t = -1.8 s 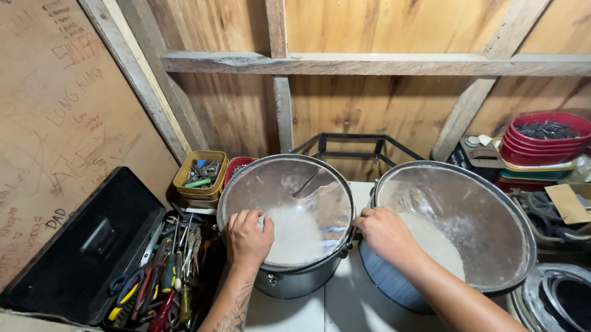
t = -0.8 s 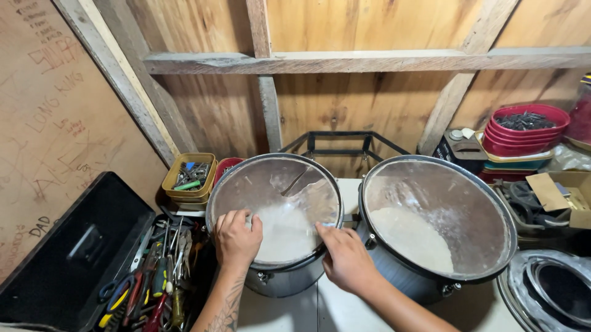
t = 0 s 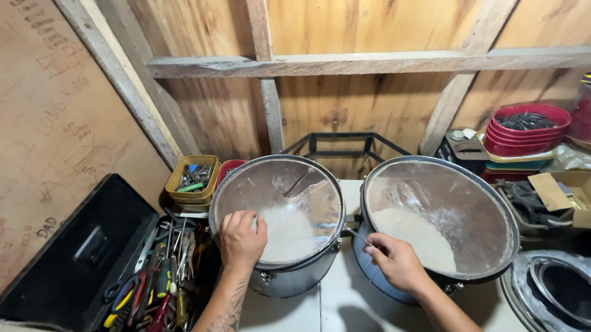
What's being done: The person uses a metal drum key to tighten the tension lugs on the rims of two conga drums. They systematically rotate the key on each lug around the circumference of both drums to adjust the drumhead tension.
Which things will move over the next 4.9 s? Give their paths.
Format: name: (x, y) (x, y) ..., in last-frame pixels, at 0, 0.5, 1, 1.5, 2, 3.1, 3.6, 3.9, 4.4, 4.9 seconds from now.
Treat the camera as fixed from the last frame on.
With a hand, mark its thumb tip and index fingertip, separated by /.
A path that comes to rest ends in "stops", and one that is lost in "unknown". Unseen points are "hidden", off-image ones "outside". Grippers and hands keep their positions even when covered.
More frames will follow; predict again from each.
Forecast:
L-shaped metal hex key: (359, 237) (357, 254) (321, 238) (324, 234) (324, 232) (332, 248) (353, 246) (311, 222) (307, 219) (301, 219)
left hand: (260, 218)/(255, 214) (341, 274)/(338, 258) (311, 243)/(313, 240) (308, 234)/(315, 232) (308, 230)/(314, 230) (322, 273)/(324, 247) (364, 265)/(363, 259) (311, 231)/(310, 222) (305, 229)/(302, 221) (301, 227)/(300, 221)
right hand: (367, 249)/(366, 249) (344, 260)/(345, 265) (416, 231)/(418, 226) (437, 236)/(440, 230) (437, 236)/(440, 230) (437, 234)/(440, 229) (337, 262)/(341, 250) (331, 249)/(336, 243) stops

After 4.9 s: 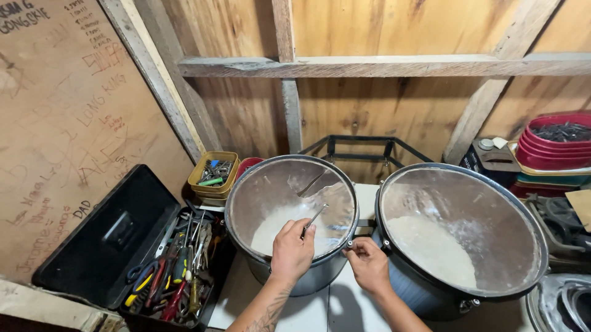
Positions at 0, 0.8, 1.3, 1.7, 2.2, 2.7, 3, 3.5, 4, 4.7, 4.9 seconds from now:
L-shaped metal hex key: (313, 219) (307, 222) (309, 220) (312, 220) (312, 221) (313, 220) (313, 221) (304, 225) (282, 219) (262, 218) (266, 219)
left hand: (312, 227)/(311, 221) (311, 228)/(311, 221) (312, 228)/(311, 221) (312, 228)/(311, 221) (311, 228)/(311, 221) (312, 228)/(311, 221) (312, 230)/(311, 221) (307, 239)/(317, 233) (306, 237)/(306, 234) (303, 238)/(301, 231) (305, 235)/(299, 229)
right hand: (346, 250)/(349, 250) (348, 249)/(345, 247) (343, 251)/(347, 244) (345, 250)/(345, 246) (348, 250)/(348, 250) (346, 249)/(344, 243) (346, 249)/(344, 245) (347, 250)/(351, 238) (353, 250)/(358, 241) (359, 249)/(359, 243) (354, 250)/(356, 247)

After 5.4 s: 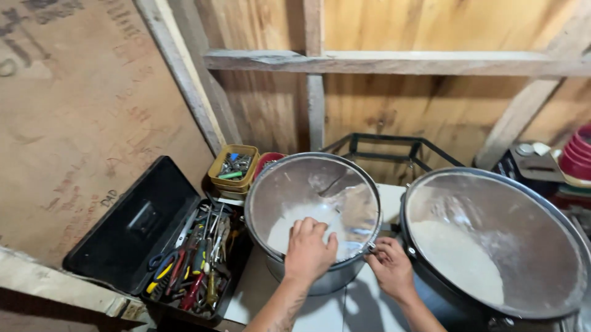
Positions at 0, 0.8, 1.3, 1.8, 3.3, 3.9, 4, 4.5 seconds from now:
left hand: (334, 236)/(326, 227) (364, 247)/(362, 238) (378, 246)/(377, 245) (377, 243)/(376, 240) (377, 252)/(371, 245) (374, 247)/(368, 245) (376, 249)/(368, 244) (372, 252)/(369, 242)

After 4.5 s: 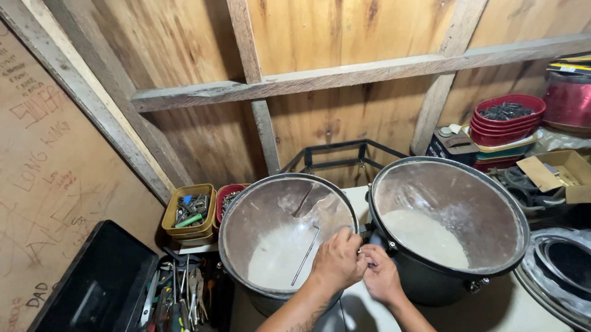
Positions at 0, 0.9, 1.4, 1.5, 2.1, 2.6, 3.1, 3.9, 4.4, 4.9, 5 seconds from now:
metal tension bolt: (360, 253) (361, 250) (361, 249) (361, 248) (359, 244) (360, 243) (395, 244) (433, 219) stops
left hand: (362, 256)/(356, 247) (364, 254)/(357, 249) (367, 255)/(360, 242) (363, 255)/(357, 251) (362, 245)/(356, 245) (366, 245)/(361, 240) (391, 259)/(404, 249) (349, 276)/(358, 270) (198, 256)/(199, 255) (215, 268)/(215, 274) (213, 269)/(214, 272)
right hand: (361, 260)/(356, 256) (358, 264)/(355, 257) (363, 263)/(356, 256) (359, 260)/(353, 255) (364, 260)/(359, 257) (361, 257)/(361, 255) (380, 298)/(377, 299) (354, 277)/(345, 275) (307, 251)/(312, 238) (310, 245)/(318, 226) (312, 240)/(321, 225)

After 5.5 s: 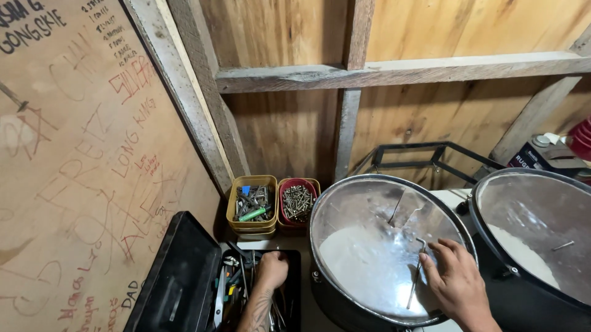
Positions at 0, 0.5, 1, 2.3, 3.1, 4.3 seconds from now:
yellow plastic tub of metal parts with a green item: (252, 202) (251, 202) (252, 201) (279, 200) (280, 200) (256, 202)
left hand: (287, 259)/(288, 260) (260, 216)/(265, 229) (256, 223)/(260, 218) (272, 210)/(274, 238) (270, 215)/(253, 228) (269, 228)/(262, 224)
right hand: (423, 258)/(430, 245) (421, 260)/(428, 246) (421, 260)/(429, 249) (421, 260)/(429, 249) (421, 260)/(428, 250) (437, 258)/(436, 248)

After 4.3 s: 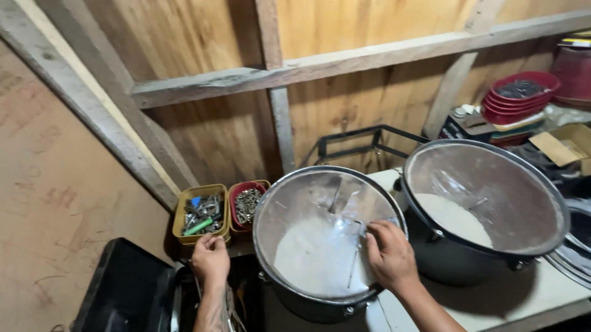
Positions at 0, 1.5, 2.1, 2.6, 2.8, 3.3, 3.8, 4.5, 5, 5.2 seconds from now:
L-shaped metal hex key: (356, 255) (354, 320) (353, 315) (333, 327) (328, 328) (335, 326) (351, 331) outside outside outside
left hand: (217, 238)/(211, 235) (350, 325)/(346, 319) (350, 319)/(343, 326) outside outside outside outside outside outside outside
right hand: (369, 236)/(368, 227) (407, 291)/(401, 276) (408, 290)/(402, 276) (410, 286)/(402, 276) (416, 261)/(413, 252) (463, 246)/(464, 228) (465, 262)/(459, 225) (484, 268)/(491, 260) (481, 253)/(486, 246) (482, 246)/(486, 238)

